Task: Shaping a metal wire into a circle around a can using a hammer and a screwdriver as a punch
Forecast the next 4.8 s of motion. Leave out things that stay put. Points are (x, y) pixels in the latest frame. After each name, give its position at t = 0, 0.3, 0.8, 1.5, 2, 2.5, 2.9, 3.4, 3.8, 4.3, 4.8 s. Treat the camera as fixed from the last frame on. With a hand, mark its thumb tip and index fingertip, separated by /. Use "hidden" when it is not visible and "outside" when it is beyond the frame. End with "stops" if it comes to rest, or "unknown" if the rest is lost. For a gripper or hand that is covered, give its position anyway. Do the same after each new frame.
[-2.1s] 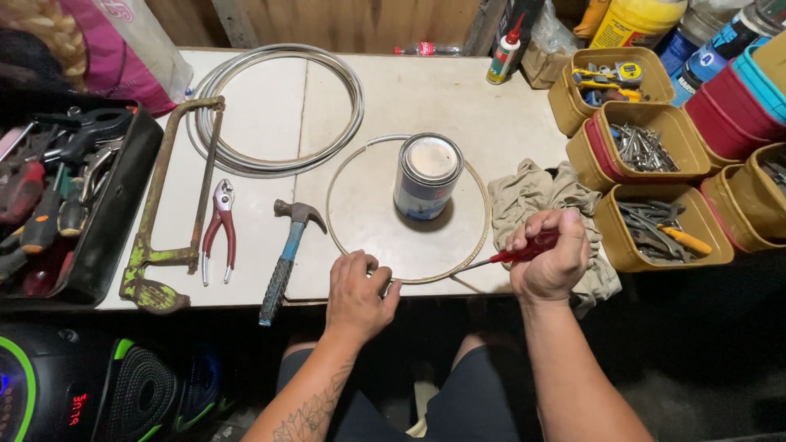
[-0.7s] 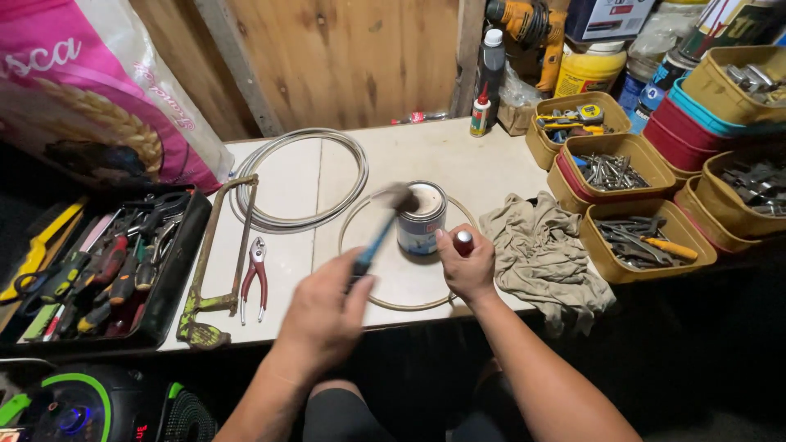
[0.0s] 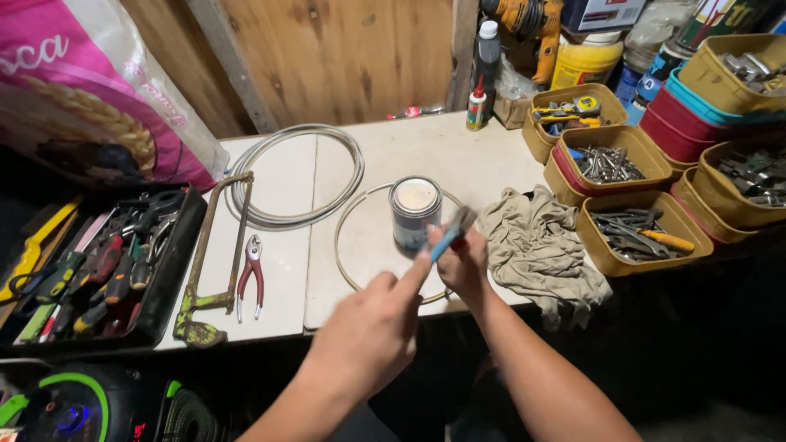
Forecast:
claw hammer with blue and black handle: (440, 247) (404, 202) (330, 259) (305, 293) (305, 293) (305, 293) (305, 293) (305, 293) (305, 293) (295, 296) (435, 211)
red-handled screwdriver: (459, 243) (452, 241) (450, 255) (452, 257) (448, 254) (460, 256) (465, 263) (465, 263) (465, 253) (462, 244) (452, 243)
left hand: (407, 319)/(429, 254) (391, 268)/(385, 214) (328, 298)/(322, 264) (390, 297)/(365, 279) (389, 288)/(368, 280) (387, 288)/(368, 277) (386, 288)/(367, 277) (385, 287)/(367, 277) (385, 292)/(367, 279) (288, 313)/(283, 316) (416, 272)/(405, 207)
right hand: (431, 230)/(436, 249) (429, 231)/(439, 247) (459, 230)/(439, 237) (448, 224)/(437, 244) (425, 239)/(435, 270) (473, 215)/(468, 240) (486, 217)/(478, 240) (487, 218)/(479, 241) (451, 228)/(451, 248) (440, 230)/(448, 246) (428, 232)/(441, 249)

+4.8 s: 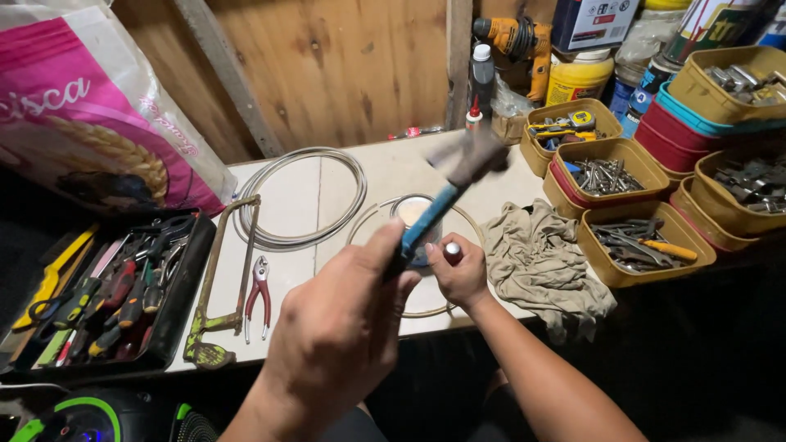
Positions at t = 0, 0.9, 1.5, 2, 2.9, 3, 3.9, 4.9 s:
claw hammer with blue and black handle: (424, 225) (355, 268) (301, 318) (301, 318) (301, 318) (301, 318) (301, 318) (364, 265)
red-handled screwdriver: (452, 255) (451, 256) (447, 277) (444, 270) (478, 272) (477, 273) (467, 275) (444, 259)
left hand: (411, 282)/(398, 222) (358, 304)/(346, 269) (362, 303)/(354, 286) (389, 295)/(367, 274) (388, 296)/(366, 273) (387, 296)/(366, 273) (386, 295)/(366, 273) (362, 299)/(352, 272)
right hand: (428, 246)/(441, 261) (427, 248)/(440, 261) (450, 241)/(436, 250) (431, 241)/(435, 280) (517, 230)/(494, 253) (517, 232)/(497, 253) (465, 247)/(467, 266) (419, 253)/(433, 268)

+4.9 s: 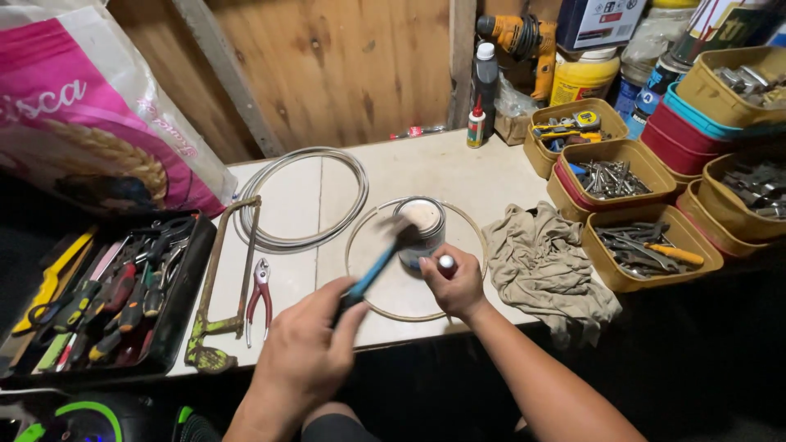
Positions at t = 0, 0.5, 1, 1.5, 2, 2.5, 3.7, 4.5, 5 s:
claw hammer with blue and black handle: (367, 277) (413, 253) (339, 278) (309, 299) (303, 313) stops
red-handled screwdriver: (447, 266) (448, 264) (452, 263) (449, 283) (446, 272) (437, 271) (466, 283) (474, 289) (460, 283)
left hand: (365, 311)/(355, 283) (401, 302)/(393, 254) (341, 312)/(330, 275) (335, 311)/(330, 293) (394, 295)/(377, 274) stops
right hand: (422, 260)/(436, 275) (423, 258)/(438, 272) (432, 254)/(439, 267) (447, 254)/(435, 258) (433, 245)/(431, 281) (414, 266)/(427, 291) (492, 245)/(487, 266) (513, 254)/(500, 271) (461, 254)/(455, 274)

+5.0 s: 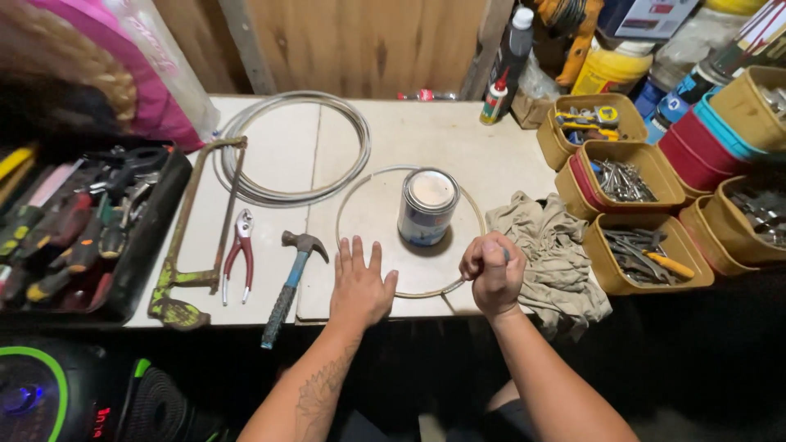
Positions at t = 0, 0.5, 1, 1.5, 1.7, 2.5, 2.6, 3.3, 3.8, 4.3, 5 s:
claw hammer with blue and black handle: (292, 277) (290, 284) (509, 243) (503, 237) (430, 246) (299, 288) stops
red-handled screwdriver: (480, 270) (486, 247) (469, 253) (466, 249) (470, 248) (469, 272) (466, 273) (466, 261) (491, 271) (487, 274) (482, 270)
left hand: (396, 273)/(376, 246) (286, 306)/(277, 298) (463, 303)/(469, 231) (473, 294)/(471, 231) (416, 289)/(411, 246) (392, 280)/(378, 255) (395, 281)/(384, 254) (396, 282)/(385, 255) (397, 283)/(384, 255) (395, 283)/(382, 256) (368, 274)/(358, 247)
right hand: (487, 239)/(474, 259) (463, 230)/(467, 248) (445, 240)/(452, 256) (444, 236)/(452, 252) (447, 235)/(454, 252) (480, 240)/(459, 247) (477, 241)/(455, 259) (444, 251)/(451, 279) (528, 237)/(508, 259) (521, 240)/(502, 261) (485, 235)/(470, 261)

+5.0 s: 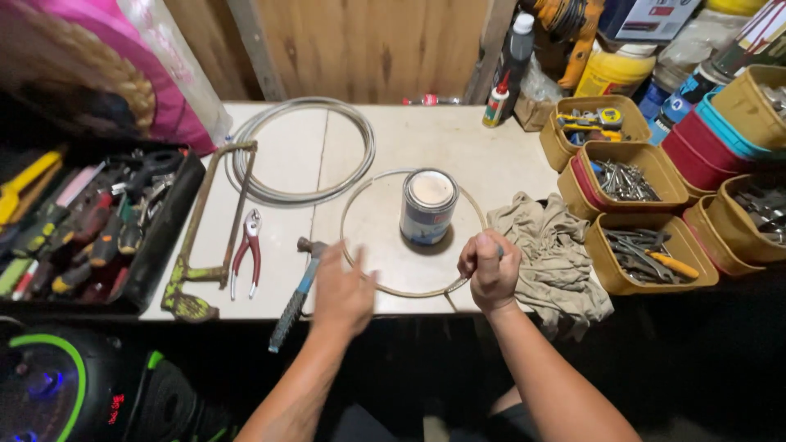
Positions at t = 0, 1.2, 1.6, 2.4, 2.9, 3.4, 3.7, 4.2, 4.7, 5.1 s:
claw hammer with blue and black handle: (302, 286) (492, 217) (363, 238) (296, 277) stops
red-handled screwdriver: (478, 266) (472, 245) (477, 249) (464, 266) (459, 257) (471, 268) (478, 271) (479, 273) stops
left hand: (369, 272)/(359, 246) (456, 271)/(472, 208) (354, 276)/(352, 232) (399, 277)/(385, 251) (390, 280)/(385, 251) stops
right hand: (480, 233)/(467, 259) (446, 234)/(458, 251) (460, 232)/(460, 255) (469, 234)/(454, 254) (435, 247)/(443, 274) (497, 234)/(487, 256) (515, 235)/(503, 255) (516, 238)/(504, 258) (517, 242)/(504, 259) (528, 243)/(512, 257)

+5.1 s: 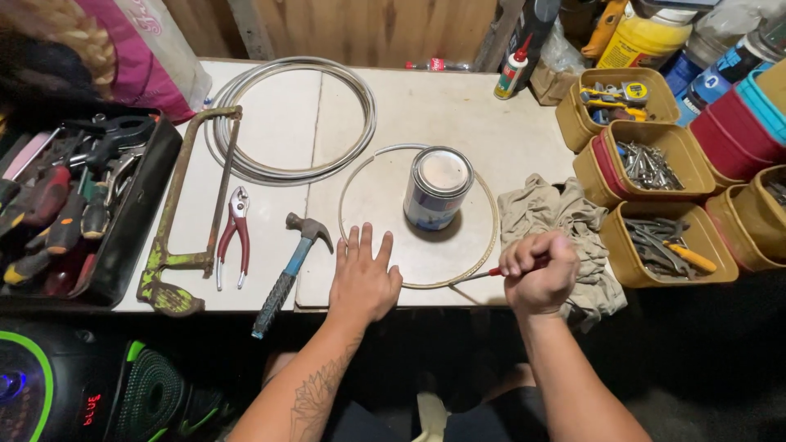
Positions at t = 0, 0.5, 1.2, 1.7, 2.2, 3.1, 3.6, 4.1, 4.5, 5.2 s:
claw hammer with blue and black handle: (293, 264) (293, 264) (294, 240) (534, 240) (556, 260) (309, 264) (295, 269) stops
red-handled screwdriver: (506, 269) (506, 263) (494, 238) (489, 243) (492, 242) (490, 264) (484, 268) (485, 259) (496, 261) (509, 269)
left hand: (396, 270)/(388, 236) (391, 262)/(376, 237) (313, 267)/(296, 246) (481, 327)/(523, 241) (508, 336)/(545, 284) (301, 299)/(307, 263) (408, 260)/(389, 230) (397, 266)/(392, 232) stops
right hand: (558, 235)/(539, 250) (506, 232)/(496, 257) (470, 223)/(475, 241) (465, 230)/(473, 246) (467, 226)/(474, 244) (499, 235)/(478, 248) (503, 239)/(476, 245) (470, 240)/(470, 277) (478, 250)/(471, 272) (564, 237)/(540, 254)

